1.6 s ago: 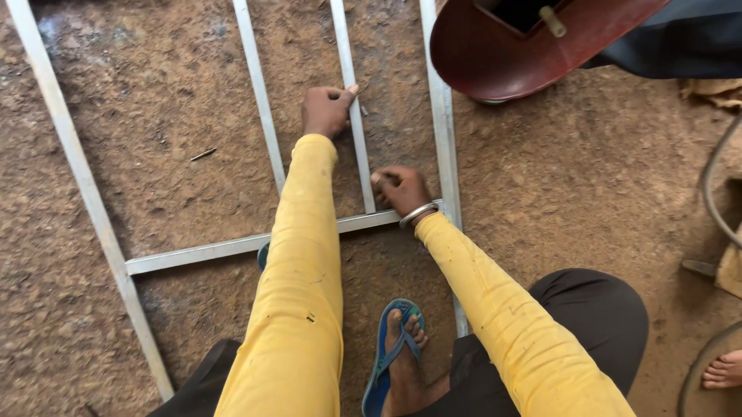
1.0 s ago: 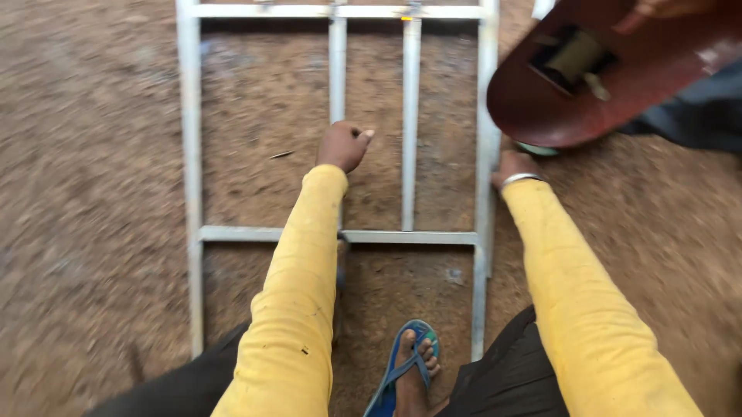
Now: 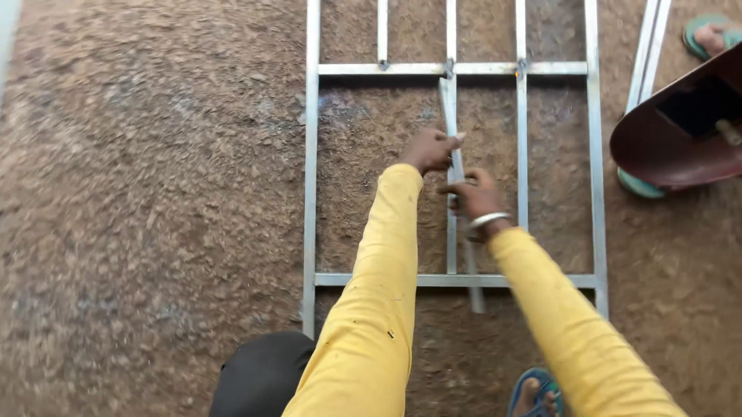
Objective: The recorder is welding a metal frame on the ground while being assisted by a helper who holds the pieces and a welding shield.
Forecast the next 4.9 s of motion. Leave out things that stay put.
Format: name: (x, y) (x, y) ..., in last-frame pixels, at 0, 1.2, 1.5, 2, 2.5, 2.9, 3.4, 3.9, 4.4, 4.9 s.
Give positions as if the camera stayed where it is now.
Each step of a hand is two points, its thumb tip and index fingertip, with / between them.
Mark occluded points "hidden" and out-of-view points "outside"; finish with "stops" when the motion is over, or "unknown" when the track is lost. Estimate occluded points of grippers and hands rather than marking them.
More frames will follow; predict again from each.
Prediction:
short silver square metal bar: (461, 195) (390, 139) (392, 134) (387, 134) (390, 134) (389, 133) (391, 135) (391, 135) (399, 142) (396, 139)
left hand: (464, 134)/(458, 151) (393, 100)/(387, 95) (402, 95)/(397, 102) (392, 90)/(394, 97) (392, 92)/(396, 103) (390, 92)/(393, 98) (392, 93)/(395, 101) (392, 94)/(393, 101) (398, 105)/(394, 118) (400, 114)/(393, 121)
right hand: (454, 180)/(458, 175) (388, 220)/(387, 207) (388, 219)/(386, 207) (383, 221)/(387, 211) (385, 224)/(386, 212) (386, 222)/(387, 210) (387, 223)/(388, 212) (387, 222)/(388, 210) (395, 203)/(397, 192) (393, 204)/(395, 194)

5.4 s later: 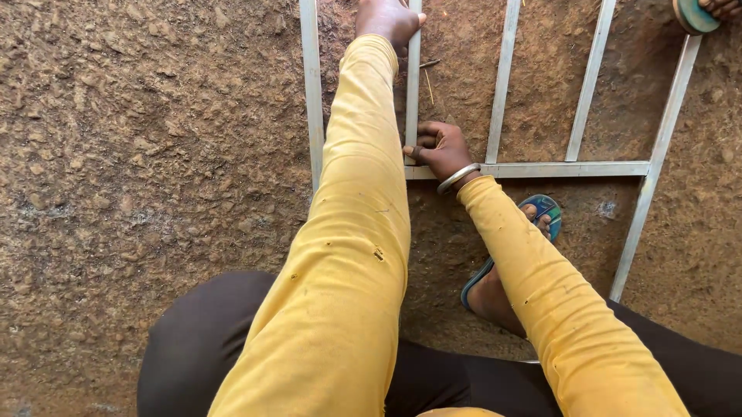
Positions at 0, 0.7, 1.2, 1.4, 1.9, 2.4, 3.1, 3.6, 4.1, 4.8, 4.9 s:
short silver square metal bar: (414, 60) (417, 59) (417, 59) (418, 57) (418, 52) (420, 51) (423, 24) (433, 22) outside outside outside
left hand: (422, 13)/(410, 23) (424, 9)/(409, 20) (425, 16)/(404, 13) (424, 10)/(407, 9) (425, 13)/(410, 17) (429, 10)/(412, 15) (422, 31)/(415, 25) (433, 39)/(422, 35) (443, 19)/(434, 14) outside outside
right hand: (407, 151)/(409, 133) (409, 149)/(410, 131) (410, 150)/(413, 133) (409, 146)/(411, 129) (409, 150)/(412, 132) (410, 146)/(410, 128) (426, 31)/(425, 26) (431, 42)/(432, 34) (443, 12)/(441, 5) outside outside

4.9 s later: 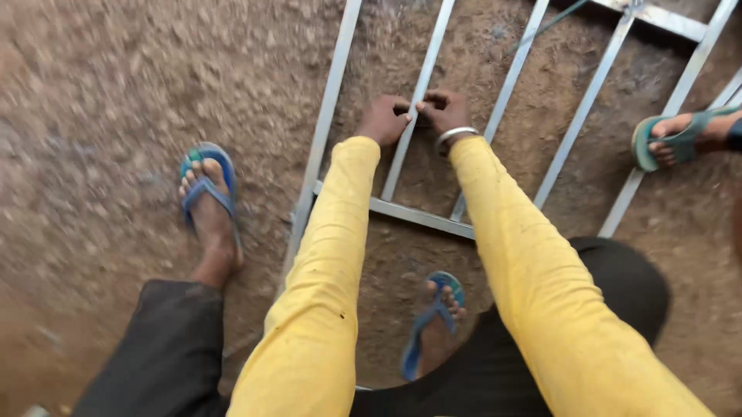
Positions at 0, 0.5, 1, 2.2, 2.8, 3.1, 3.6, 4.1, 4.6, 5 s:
short silver square metal bar: (424, 76) (420, 102) (429, 102) stops
left hand: (409, 120)/(409, 109) (417, 113)/(410, 107) (433, 91)/(423, 87) stops
right hand: (417, 106)/(419, 99) (420, 106)/(424, 101) (438, 84)/(441, 79) (439, 88)/(440, 82) (438, 85)/(439, 81) (437, 87)/(438, 82) (438, 83)/(439, 79) (439, 85)/(439, 80) stops

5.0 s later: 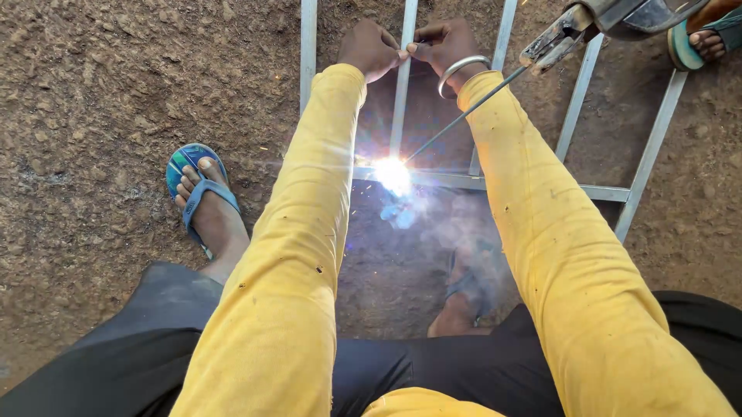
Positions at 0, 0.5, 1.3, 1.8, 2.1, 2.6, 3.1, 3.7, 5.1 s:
short silver square metal bar: (406, 60) (404, 59) (401, 61) (399, 64) (396, 65) (369, 67) (358, 46) stops
left hand: (405, 56)/(396, 53) (404, 55)/(393, 54) (404, 56)/(393, 52) (402, 57)/(390, 50) (396, 58)/(387, 52) (367, 55)/(357, 51) (437, 61)/(421, 60) (437, 66)/(428, 64) (435, 67)/(426, 67)
right hand: (408, 48)/(408, 39) (411, 45)/(410, 37) (406, 48)/(408, 38) (405, 49)/(405, 38) (408, 50)/(407, 38) (469, 21)/(480, 16) (438, 45)/(445, 41) (441, 29)/(443, 26) (441, 29)/(442, 26)

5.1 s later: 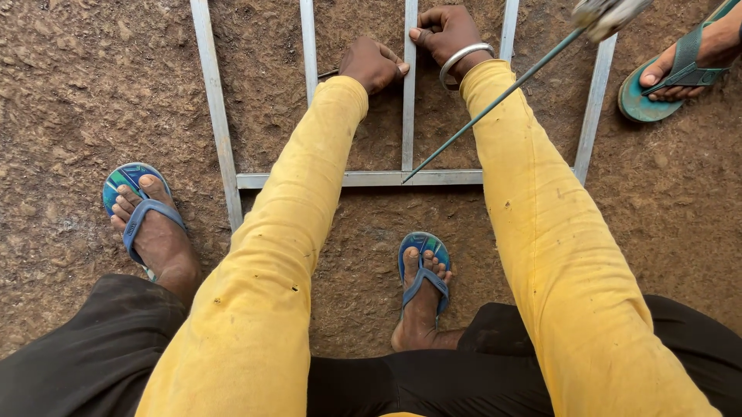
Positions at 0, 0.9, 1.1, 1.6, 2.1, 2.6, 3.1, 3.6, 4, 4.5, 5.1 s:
left hand: (408, 69)/(399, 69) (411, 68)/(405, 68) (412, 67)/(405, 68) (414, 70)/(411, 72) (417, 71)/(409, 74) (410, 69)/(413, 68) (413, 70)/(404, 50) (412, 68)/(401, 36) (403, 61)/(398, 38) (410, 66)/(403, 45) (407, 71)/(390, 36)
right hand: (411, 30)/(412, 27) (415, 29)/(417, 27) (416, 29)/(418, 27) (420, 33)/(423, 28) (425, 34)/(430, 27) (426, 33)/(430, 25) (421, 33)/(427, 27) (422, 31)/(425, 25) (416, 33)/(425, 28) (417, 26)/(422, 22) (414, 35)/(418, 32)

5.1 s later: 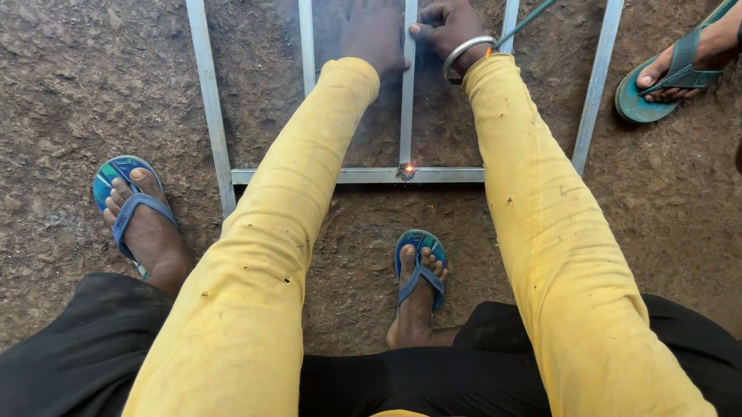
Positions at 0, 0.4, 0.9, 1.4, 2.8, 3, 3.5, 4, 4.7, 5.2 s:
left hand: (406, 61)/(388, 25) (398, 84)/(387, 69) (381, 96)/(393, 80) (374, 81)/(378, 88) (429, 114)/(419, 109) (439, 122)/(415, 120) (443, 74)/(428, 70) (446, 28)/(431, 24) (442, 19)/(423, 18) (441, 19)/(424, 13)
right hand: (412, 25)/(417, 22) (445, 41)/(451, 32) (490, 40)/(521, 15) (481, 84)/(504, 80) (431, 112)/(436, 107) (432, 110)/(435, 109) (445, 86)/(445, 79) (449, 39)/(447, 32) (453, 32)/(455, 18) (449, 39)/(452, 23)

